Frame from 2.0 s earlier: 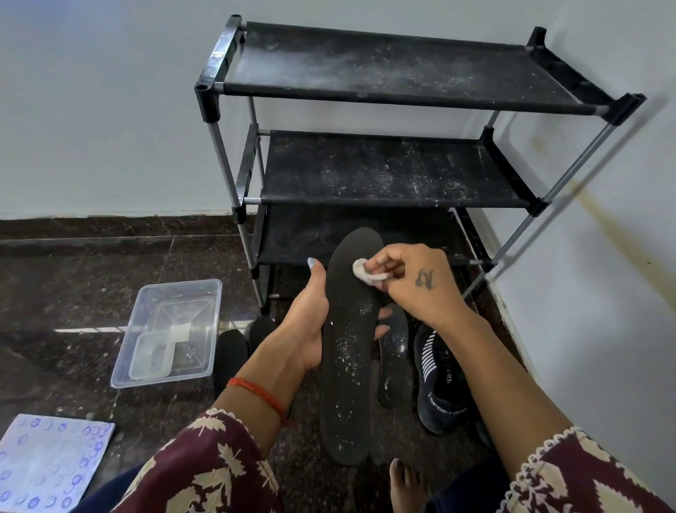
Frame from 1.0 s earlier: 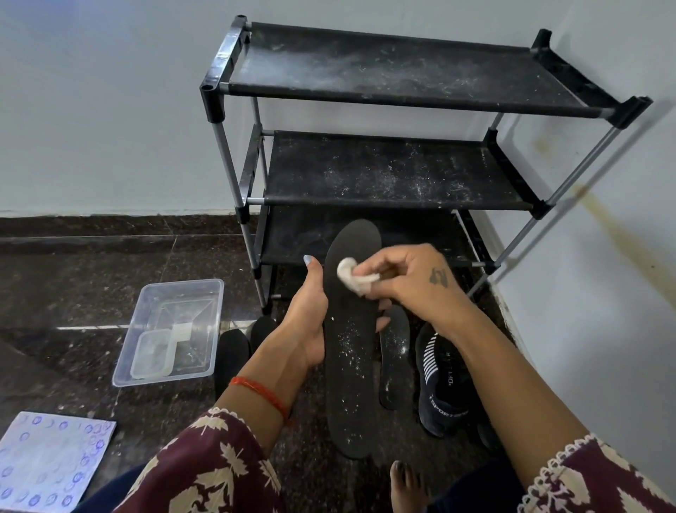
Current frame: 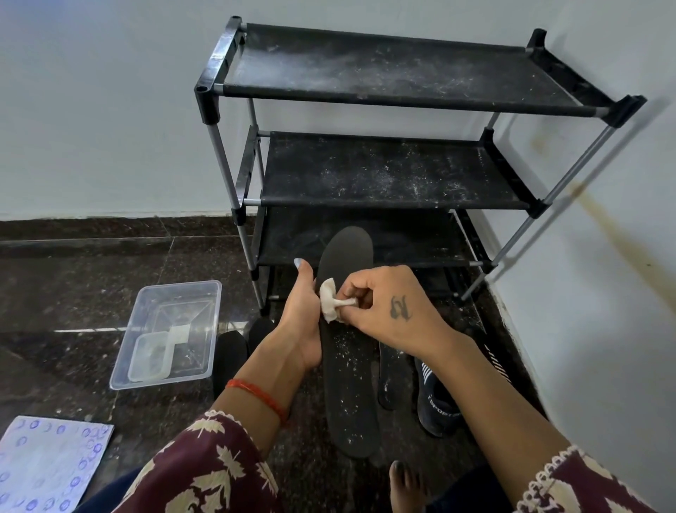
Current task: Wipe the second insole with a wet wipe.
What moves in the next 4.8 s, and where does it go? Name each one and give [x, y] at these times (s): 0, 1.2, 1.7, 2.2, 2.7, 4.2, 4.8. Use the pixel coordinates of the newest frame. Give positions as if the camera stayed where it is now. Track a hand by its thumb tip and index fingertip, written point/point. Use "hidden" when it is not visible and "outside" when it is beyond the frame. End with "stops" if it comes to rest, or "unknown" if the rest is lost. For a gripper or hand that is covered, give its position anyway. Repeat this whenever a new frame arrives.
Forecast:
black insole: [348, 342] [347, 342] [346, 331] [346, 335] [347, 332] [349, 329] [348, 325]
white wet wipe: [332, 300] [333, 313] [373, 273] [339, 308] [343, 298] [344, 308] [342, 302]
left hand: [305, 256]/[351, 283] [320, 260]/[360, 291] [326, 257]/[378, 280] [328, 259]/[382, 297] [326, 258]/[381, 294] [328, 260]/[381, 299] [333, 262]/[378, 301]
right hand: [336, 306]/[338, 307] [323, 323]/[323, 316] [372, 279]/[366, 264] [339, 310]/[329, 305] [340, 302]/[331, 294] [350, 309]/[328, 303] [338, 315]/[330, 301]

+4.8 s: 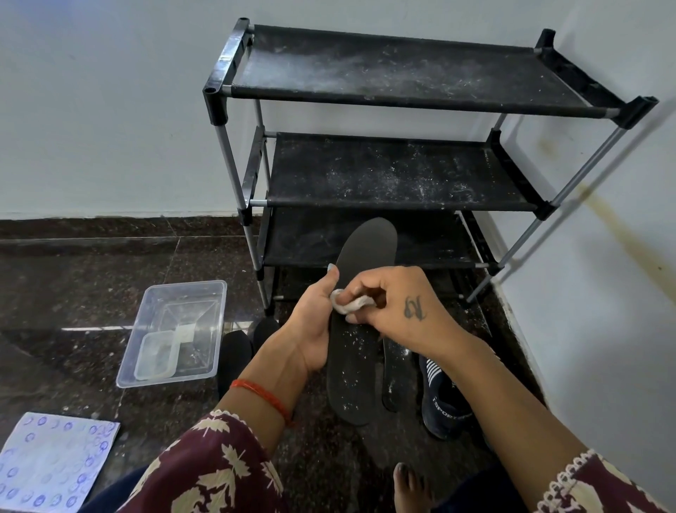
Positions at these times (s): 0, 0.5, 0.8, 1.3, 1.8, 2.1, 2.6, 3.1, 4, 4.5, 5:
black insole: [354, 326] [355, 314] [354, 321] [353, 311] [347, 307] [347, 305] [347, 308] [355, 292] stops
white wet wipe: [349, 304] [374, 286] [359, 308] [368, 294] [376, 312] [345, 309] [360, 336] [348, 294] [342, 289] [358, 288] [344, 303]
left hand: [339, 263]/[384, 302] [334, 260]/[384, 282] [325, 263]/[372, 278] [323, 261]/[371, 279] [315, 260]/[369, 278] [323, 257]/[370, 282] [322, 258]/[375, 281] [335, 263]/[380, 293] [333, 265]/[377, 294] [330, 260]/[383, 281] [333, 264]/[377, 291]
right hand: [344, 316]/[336, 302] [386, 294]/[367, 288] [367, 309]/[351, 309] [375, 299]/[362, 296] [378, 306]/[366, 312] [341, 316]/[342, 314] [383, 331]/[357, 341] [343, 310]/[338, 295] [343, 314]/[337, 305] [366, 298]/[357, 283] [342, 313]/[341, 303]

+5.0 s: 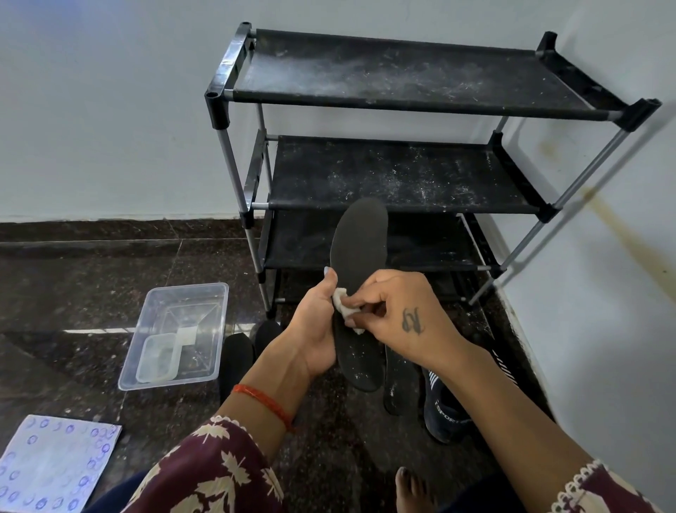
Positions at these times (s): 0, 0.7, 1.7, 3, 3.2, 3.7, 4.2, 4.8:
black insole: [357, 291] [358, 292] [354, 291] [353, 288] [349, 286] [346, 288] [343, 282] [350, 273]
white wet wipe: [345, 307] [350, 304] [368, 319] [338, 341] [358, 310] [340, 370] [351, 321] [350, 353]
left hand: [334, 267]/[378, 294] [335, 267]/[386, 289] [327, 265]/[382, 278] [329, 264]/[377, 281] [327, 263]/[377, 280] [317, 264]/[378, 287] [313, 260]/[370, 279] [325, 261]/[378, 279]
right hand: [343, 317]/[342, 307] [349, 317]/[348, 305] [391, 313]/[374, 316] [349, 361]/[343, 345] [363, 328]/[357, 313] [346, 370]/[337, 363] [357, 343]/[352, 325] [359, 348]/[344, 347]

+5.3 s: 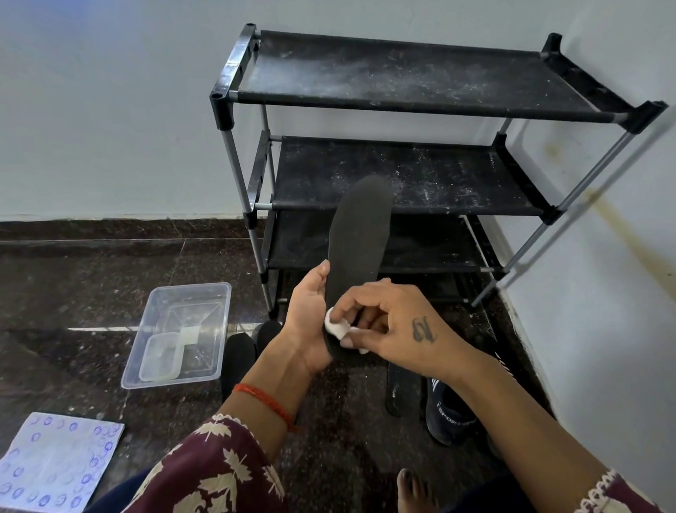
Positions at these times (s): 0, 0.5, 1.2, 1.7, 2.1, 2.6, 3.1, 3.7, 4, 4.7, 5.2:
black insole: [355, 269] [351, 267] [347, 276] [347, 281] [356, 287] [356, 294] [357, 301] [361, 315] [360, 316] [361, 326] [357, 325]
white wet wipe: [338, 327] [363, 295] [371, 307] [353, 381] [378, 272] [391, 291] [362, 343] [359, 320] [388, 300] [395, 272] [395, 311]
left hand: [334, 261]/[373, 265] [339, 268]/[368, 273] [334, 261]/[372, 269] [322, 252]/[387, 277] [339, 260]/[383, 262] [329, 256]/[382, 268] [330, 254]/[384, 273] [332, 257]/[385, 272] [336, 257]/[384, 269] [331, 254]/[384, 274] [323, 255]/[376, 274]
right hand: [340, 340]/[330, 322] [371, 308]/[355, 292] [384, 308]/[366, 305] [363, 372]/[340, 374] [387, 288]/[373, 268] [409, 293]/[390, 285] [380, 331]/[356, 340] [372, 320]/[356, 322] [406, 302]/[385, 300] [412, 279]/[398, 274] [410, 310]/[392, 306]

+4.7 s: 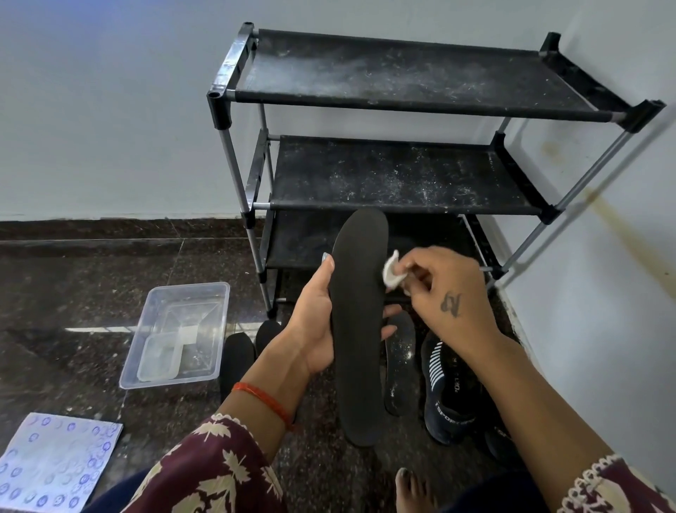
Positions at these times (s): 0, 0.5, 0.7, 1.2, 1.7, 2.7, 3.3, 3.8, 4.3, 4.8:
black insole: [357, 326] [353, 325] [354, 326] [351, 322] [355, 349] [355, 359] [356, 357] [351, 351] stops
black insole: [400, 364] [400, 364] [400, 364] [400, 364] [400, 364] [400, 364] [400, 364] [394, 357] [402, 346] [450, 343]
white wet wipe: [393, 272] [393, 310] [397, 269] [393, 300] [376, 332] [367, 351] [381, 344] [397, 357] [409, 347] [454, 319]
left hand: [329, 253]/[382, 273] [321, 254]/[374, 274] [323, 256]/[375, 278] [315, 261]/[364, 281] [338, 287]/[333, 314] [344, 332]/[345, 339] [345, 328]/[343, 330] [386, 339]/[395, 357] [380, 319]/[395, 340] [397, 288]/[417, 317]
right hand: [410, 278]/[396, 274] [408, 310]/[390, 305] [403, 275]/[395, 268] [390, 297]/[382, 290] [372, 327]/[372, 328] [362, 340]/[366, 345] [384, 341]/[384, 341] [391, 345]/[393, 357] [411, 339]/[413, 342] [455, 318]/[450, 317]

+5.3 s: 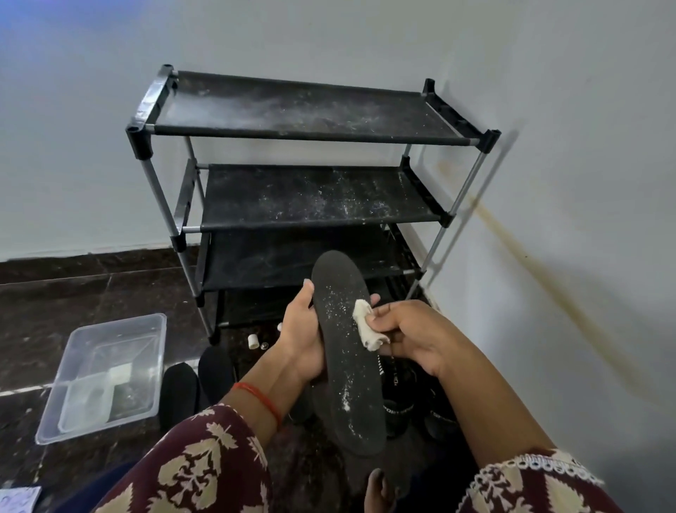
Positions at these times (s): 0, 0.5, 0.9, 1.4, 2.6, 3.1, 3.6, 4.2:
white wet wipe: [368, 325] [338, 306] [360, 287] [344, 286] [372, 266] [372, 273] [352, 300] [346, 290]
left hand: [309, 281]/[359, 296] [326, 279]/[365, 287] [339, 282]/[377, 290] [340, 281]/[385, 292] [333, 279]/[380, 295] [324, 277]/[374, 295] stops
right hand: [363, 324]/[361, 320] [340, 309]/[331, 300] [363, 283]/[354, 276] [348, 294]/[340, 278] [376, 272]/[367, 256] [387, 273]/[370, 268] [367, 294]/[349, 293] [358, 291]/[339, 280]

